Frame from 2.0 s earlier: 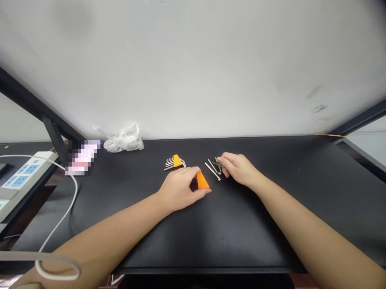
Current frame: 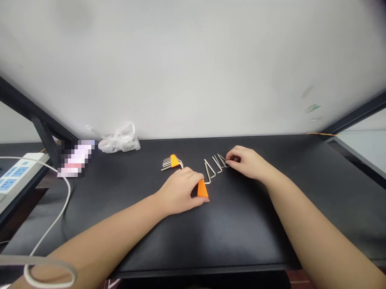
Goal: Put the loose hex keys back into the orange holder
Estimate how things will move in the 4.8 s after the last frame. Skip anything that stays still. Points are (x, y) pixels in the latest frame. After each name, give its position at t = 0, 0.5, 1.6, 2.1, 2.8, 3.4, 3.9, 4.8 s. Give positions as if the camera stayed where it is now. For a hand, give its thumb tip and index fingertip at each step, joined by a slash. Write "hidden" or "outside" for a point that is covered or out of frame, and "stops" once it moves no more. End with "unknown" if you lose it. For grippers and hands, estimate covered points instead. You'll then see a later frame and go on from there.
orange hex key holder: (203, 189) (201, 183) stops
largest silver hex key: (207, 175) (206, 167) (207, 165) (214, 164) (209, 174) (212, 172) stops
left hand: (208, 201)/(205, 184) (208, 194)/(202, 178) (209, 191)/(200, 173) stops
right hand: (230, 162)/(229, 162) (213, 185)/(211, 190) (220, 177)/(214, 179) (223, 179)/(223, 182) (223, 187)/(222, 191) (224, 177)/(223, 180) (218, 177)/(216, 180) (224, 168)/(221, 171)

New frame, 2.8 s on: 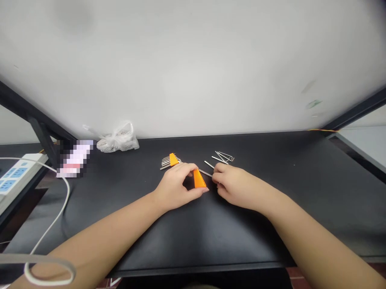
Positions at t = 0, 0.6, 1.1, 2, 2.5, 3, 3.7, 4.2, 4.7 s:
right hand: (221, 185)/(220, 189) (223, 176)/(221, 178) (217, 176)/(214, 178) (222, 166)/(220, 169) (220, 183)/(217, 180) (228, 163)/(226, 164) (218, 169)/(216, 171) (216, 182)/(215, 178) (217, 183)/(216, 183)

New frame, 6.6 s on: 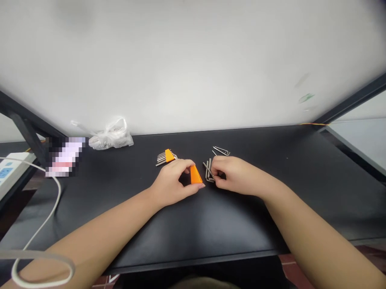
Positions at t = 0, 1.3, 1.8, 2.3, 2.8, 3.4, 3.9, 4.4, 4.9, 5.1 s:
orange hex key holder: (195, 176) (200, 186) (197, 181) (192, 173) (191, 172) (190, 172) (186, 167) (182, 163) (188, 167) (188, 168)
largest silver hex key: (207, 173) (211, 178) (212, 181) (213, 183) (204, 170) (202, 172) (194, 174) (188, 170) (195, 175) (196, 175)
large silver hex key: hidden hidden hidden (195, 164) (195, 164) (195, 164) (195, 164) (195, 177) (200, 165) (200, 166)
left hand: (202, 186)/(196, 169) (204, 198)/(201, 179) (201, 190)/(197, 176) (197, 182)/(195, 167) (196, 181)/(188, 165) (197, 182)/(186, 167) (191, 174)/(183, 159) (185, 172)/(186, 155) (191, 177)/(190, 161) (193, 177)/(191, 162)
right hand: (220, 179)/(220, 181) (225, 182)/(226, 184) (210, 181)/(211, 183) (223, 180)/(221, 184) (213, 166)/(209, 164) (214, 167)/(208, 165) (202, 177)/(193, 175) (203, 177)/(203, 180) (212, 163)/(206, 162) (210, 165)/(203, 164)

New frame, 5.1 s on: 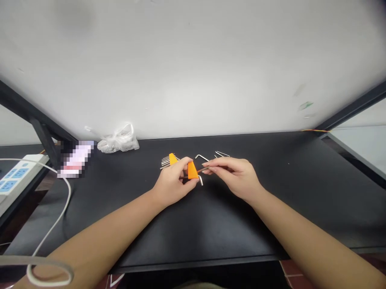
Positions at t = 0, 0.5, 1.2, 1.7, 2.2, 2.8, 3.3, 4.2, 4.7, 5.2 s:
large silver hex key: (204, 169) (205, 170) (202, 177) (201, 174) (200, 173) (200, 176) (201, 175) hidden hidden hidden
medium silver hex key: (203, 157) (203, 157) (203, 157) (200, 157) (216, 164) (212, 169) (208, 161) stops
right hand: (213, 169)/(207, 168) (215, 168)/(208, 166) (210, 180)/(201, 179) (211, 165)/(203, 164) (213, 168)/(213, 166) (212, 172)/(208, 170) (221, 166)/(209, 166) (217, 167)/(218, 172) (210, 177)/(211, 178) (214, 179)/(212, 181)

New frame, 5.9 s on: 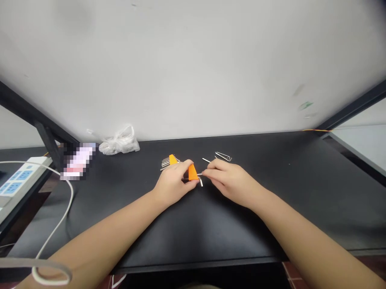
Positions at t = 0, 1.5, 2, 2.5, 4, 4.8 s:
largest silver hex key: (200, 181) (200, 181) (203, 184) (201, 182) (204, 188) (201, 182)
medium silver hex key: (206, 161) (203, 171) (202, 175) hidden hidden hidden
medium-small silver hex key: (224, 154) (224, 154) (224, 154) (224, 154) (208, 175) hidden
small silver hex key: (218, 160) (218, 160) (218, 160) (219, 161) (211, 164) (212, 167)
left hand: (195, 181)/(194, 167) (195, 180)/(196, 164) (199, 183)/(198, 169) (198, 182)/(197, 166) (200, 188)/(200, 170) (198, 182)/(198, 164)
right hand: (214, 177)/(203, 178) (214, 174)/(208, 176) (209, 181)/(203, 178) (226, 169)/(227, 172) (217, 176)/(217, 178) (221, 173)/(222, 174)

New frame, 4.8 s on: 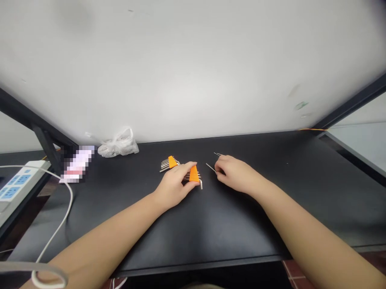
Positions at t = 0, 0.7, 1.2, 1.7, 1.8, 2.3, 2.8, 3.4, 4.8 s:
orange hex key holder: (194, 174) (196, 176) (196, 176) (198, 182) (199, 183) (199, 182) stops
largest silver hex key: (201, 183) (203, 184) (203, 185) (206, 191) (207, 193) (207, 192) (206, 191) stops
small silver hex key: (211, 168) (207, 176) (207, 177) (209, 178) (208, 180) hidden hidden hidden hidden
thin silver hex key: (225, 155) (225, 155) (225, 155) (225, 155) (225, 155) (221, 154) (222, 158) (207, 173) hidden
left hand: (197, 183)/(197, 165) (199, 184)/(198, 167) (199, 185)/(198, 168) (202, 191)/(201, 174) (203, 193)/(202, 176) (203, 193)/(201, 174) (202, 192)/(200, 174) stops
right hand: (221, 173)/(221, 175) (219, 182)/(220, 184) (220, 183)/(221, 185) (217, 180)/(221, 183) (214, 181)/(216, 182) (226, 156)/(225, 156) (233, 166)/(234, 167) (220, 178)/(218, 180) (223, 164)/(222, 166)

